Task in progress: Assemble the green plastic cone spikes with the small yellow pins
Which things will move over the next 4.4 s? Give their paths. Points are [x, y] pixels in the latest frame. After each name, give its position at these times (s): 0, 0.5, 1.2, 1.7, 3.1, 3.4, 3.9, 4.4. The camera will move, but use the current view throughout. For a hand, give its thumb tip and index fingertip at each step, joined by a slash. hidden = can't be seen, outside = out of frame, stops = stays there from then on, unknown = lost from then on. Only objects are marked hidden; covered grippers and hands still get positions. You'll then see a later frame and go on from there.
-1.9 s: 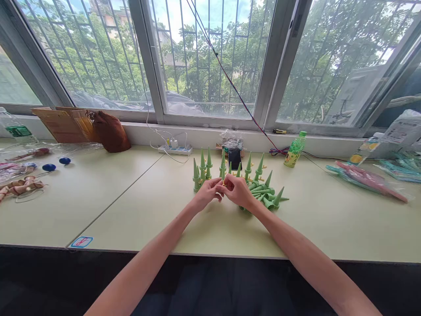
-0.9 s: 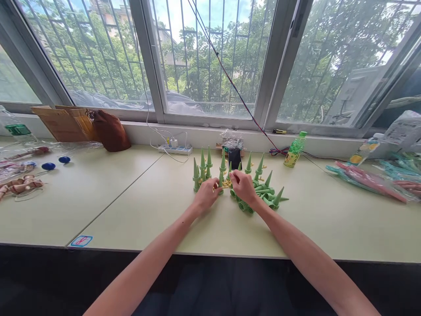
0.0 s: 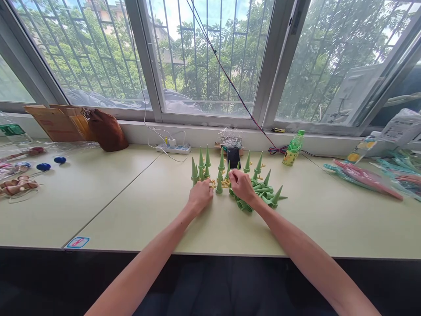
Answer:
left hand: [210, 189]/[212, 188] [214, 185]/[216, 182] [215, 186]/[214, 185] [213, 186]/[215, 184] [213, 185]/[214, 189] [213, 184]/[214, 187] [214, 176]/[215, 177] [217, 176]/[217, 175]

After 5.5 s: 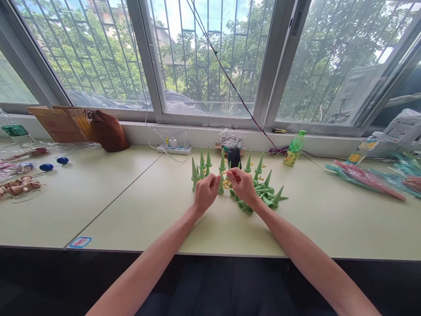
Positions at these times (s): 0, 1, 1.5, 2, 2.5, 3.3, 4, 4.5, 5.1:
small yellow pin: hidden [228, 179] [226, 182] [224, 181] stops
right hand: [228, 173]/[227, 177] [230, 172]/[230, 174] [228, 175]/[230, 179] [226, 177]/[228, 181] [223, 185]/[224, 185] [222, 184]/[223, 186] [224, 184]/[222, 186] [224, 184]/[223, 185] [226, 182]/[226, 187]

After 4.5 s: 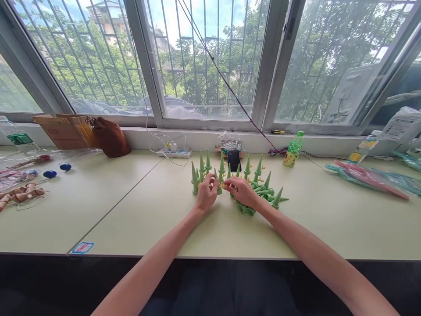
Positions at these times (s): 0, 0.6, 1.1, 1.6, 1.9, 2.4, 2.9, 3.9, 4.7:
right hand: [225, 187]/[223, 187] [226, 185]/[226, 189] [225, 188]/[225, 185] [227, 184]/[233, 192] [226, 187]/[227, 187] [226, 184]/[232, 191] stops

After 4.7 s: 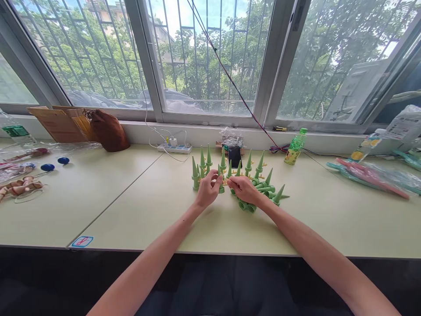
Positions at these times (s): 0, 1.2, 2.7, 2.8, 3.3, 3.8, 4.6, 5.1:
green plastic cone spike: [220, 182] [220, 182] [220, 180] [220, 180] [221, 182] [223, 184] [226, 181] [212, 174]
left hand: [224, 176]/[221, 178] [223, 175]/[221, 177] [223, 176]/[222, 174] [224, 176]/[222, 173] [224, 178]/[222, 176] [229, 187]/[229, 186] [234, 198]/[229, 203] [236, 202]/[233, 207]
right hand: [228, 181]/[235, 189] [227, 183]/[234, 190] [229, 180]/[232, 185] [229, 180]/[231, 185] [231, 176]/[231, 181] [227, 180]/[228, 181] [232, 173]/[231, 176] [211, 171]/[211, 174]

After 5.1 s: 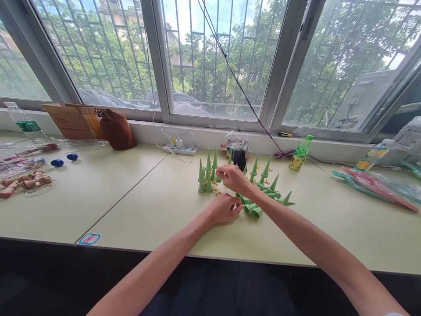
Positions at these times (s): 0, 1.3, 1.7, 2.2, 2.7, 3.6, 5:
left hand: [241, 206]/[238, 211] [241, 208]/[239, 213] [242, 209]/[239, 215] [241, 210]/[238, 216] [241, 211]/[238, 216] [241, 211]/[239, 216] [229, 193]/[229, 189]
right hand: [217, 173]/[217, 177] [219, 171]/[218, 172] [218, 179]/[218, 184] [221, 187]/[214, 187] [220, 187]/[214, 187] [224, 189]/[220, 193] [244, 174]/[238, 167]

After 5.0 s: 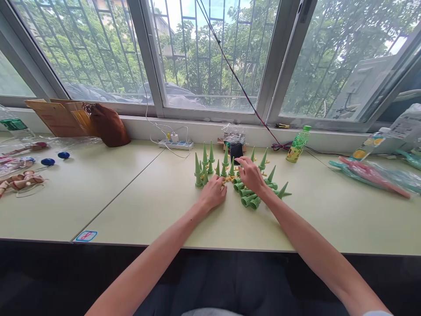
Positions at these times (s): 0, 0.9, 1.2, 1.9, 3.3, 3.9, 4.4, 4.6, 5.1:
green plastic cone spike: [270, 176] [270, 176] [270, 176] [270, 176] hidden [227, 174] [222, 170] stops
left hand: [226, 186]/[226, 183] [225, 184]/[226, 180] [224, 184]/[225, 180] [226, 182]/[228, 184] [220, 176]/[226, 173] [230, 181]/[229, 175] [226, 176]/[224, 172] stops
right hand: [241, 167]/[235, 160] [245, 166]/[238, 163] [242, 167]/[237, 165] [274, 171]/[276, 166] [249, 160]/[243, 160] [232, 166]/[230, 165] [228, 183]/[226, 185] [225, 188]/[224, 187] [224, 190]/[225, 193]

